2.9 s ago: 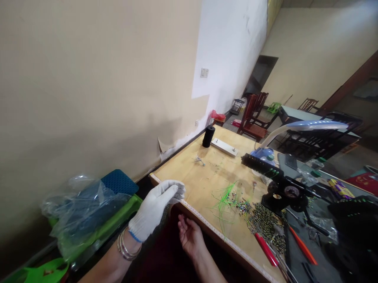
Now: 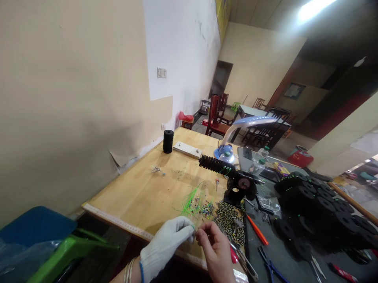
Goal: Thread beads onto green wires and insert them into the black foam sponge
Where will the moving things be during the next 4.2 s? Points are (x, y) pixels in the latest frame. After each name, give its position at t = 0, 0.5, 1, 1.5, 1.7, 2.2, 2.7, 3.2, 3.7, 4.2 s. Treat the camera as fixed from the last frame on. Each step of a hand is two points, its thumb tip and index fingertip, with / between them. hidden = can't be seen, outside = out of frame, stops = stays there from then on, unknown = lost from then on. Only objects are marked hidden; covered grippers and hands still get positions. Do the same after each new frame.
thin green wire with beads: (196, 232) (199, 230) (216, 222) (237, 176) (235, 174) stops
left hand: (194, 228)/(193, 235) (195, 231)/(195, 238) (211, 224)/(212, 231) (239, 182)/(236, 188) (238, 181)/(235, 186) (240, 179)/(236, 185) (240, 176)/(238, 182) (241, 177)/(237, 184) (238, 178)/(235, 183) (235, 180)/(235, 186)
right hand: (200, 229)/(199, 236) (201, 226)/(200, 234) (220, 215)/(218, 216) (239, 175)/(236, 178) (238, 173)/(235, 176) (238, 172)/(236, 175) (236, 169)/(235, 173) (236, 169)/(235, 170) stops

